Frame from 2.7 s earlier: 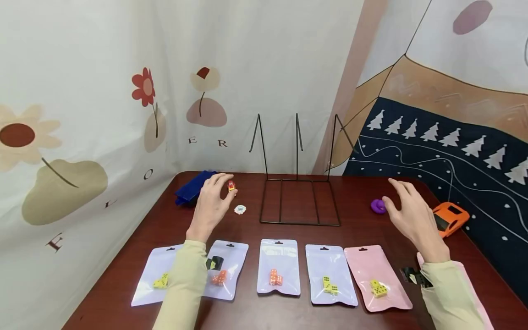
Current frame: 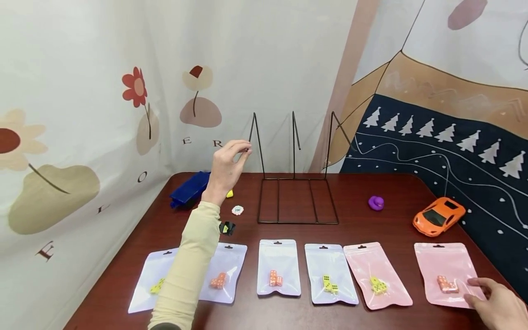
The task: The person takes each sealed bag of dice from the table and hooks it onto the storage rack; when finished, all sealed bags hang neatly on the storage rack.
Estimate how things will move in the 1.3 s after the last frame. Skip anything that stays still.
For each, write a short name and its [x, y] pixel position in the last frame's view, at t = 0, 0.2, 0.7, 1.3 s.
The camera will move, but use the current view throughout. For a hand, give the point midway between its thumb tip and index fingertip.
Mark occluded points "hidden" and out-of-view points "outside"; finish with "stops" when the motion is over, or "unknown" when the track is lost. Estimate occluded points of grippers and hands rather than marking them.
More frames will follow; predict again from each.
pink bag of orange dice: hidden [450, 263] [431, 230] [391, 198]

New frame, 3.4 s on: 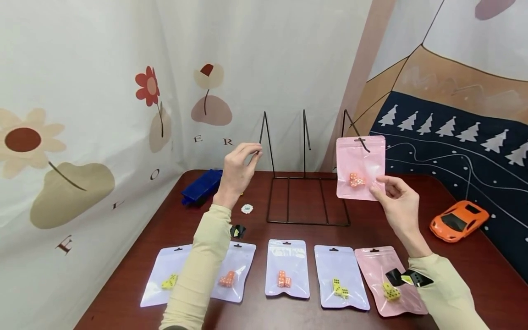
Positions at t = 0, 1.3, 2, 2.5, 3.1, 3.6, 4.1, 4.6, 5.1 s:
pink bag of orange dice: hidden [354, 147] [348, 140] stops

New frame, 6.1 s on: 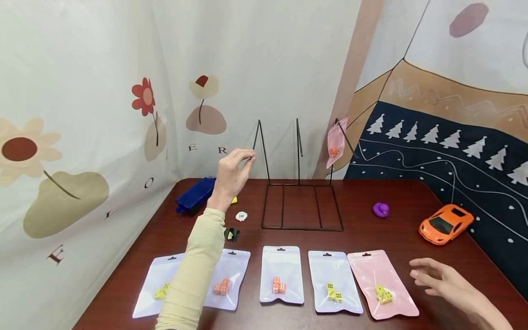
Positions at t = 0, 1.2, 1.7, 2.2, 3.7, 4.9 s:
pink bag of yellow dice: [382, 284] [386, 283] [393, 279] [389, 257] [364, 195] [353, 177]
right hand: [405, 269] [394, 282] [399, 278] [396, 259] [372, 200] [359, 182]

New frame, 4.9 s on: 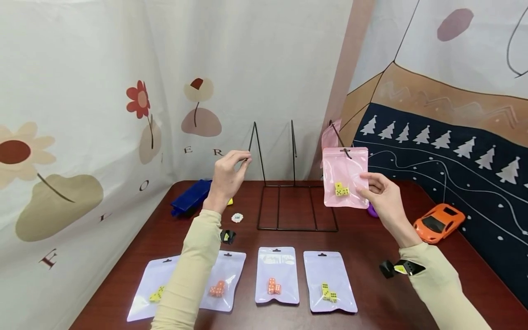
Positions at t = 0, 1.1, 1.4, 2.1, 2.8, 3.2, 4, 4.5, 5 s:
pink bag of yellow dice: [346, 177] [336, 162] [335, 158] [333, 152] [332, 148] [336, 148] [330, 146] stops
right hand: [352, 182] [341, 166] [339, 163] [337, 157] [337, 155] [342, 154] [347, 170] [344, 190] [348, 218]

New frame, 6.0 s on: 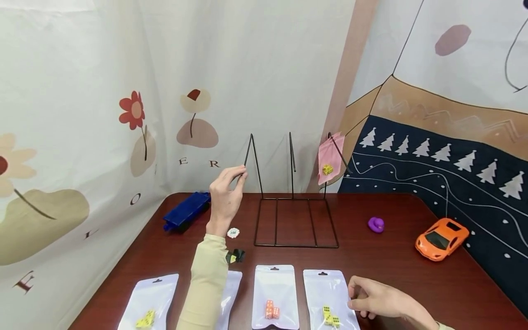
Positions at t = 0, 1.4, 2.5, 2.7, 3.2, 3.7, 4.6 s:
lavender bag of yellow dice: [330, 301] [326, 281] [308, 218] [300, 210] [295, 198] [293, 196] [293, 185]
right hand: [343, 303] [333, 283] [316, 226] [310, 219] [304, 207] [301, 204] [300, 192]

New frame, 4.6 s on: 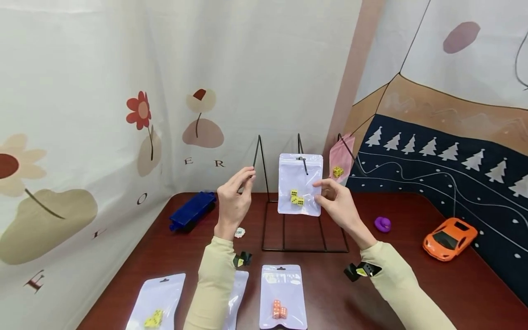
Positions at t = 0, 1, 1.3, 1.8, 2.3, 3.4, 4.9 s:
lavender bag of yellow dice: [300, 184] [298, 166] [297, 165] [296, 163] [298, 157] stops
right hand: [308, 192] [306, 172] [304, 170] [304, 169] [306, 168] [307, 215] [294, 292]

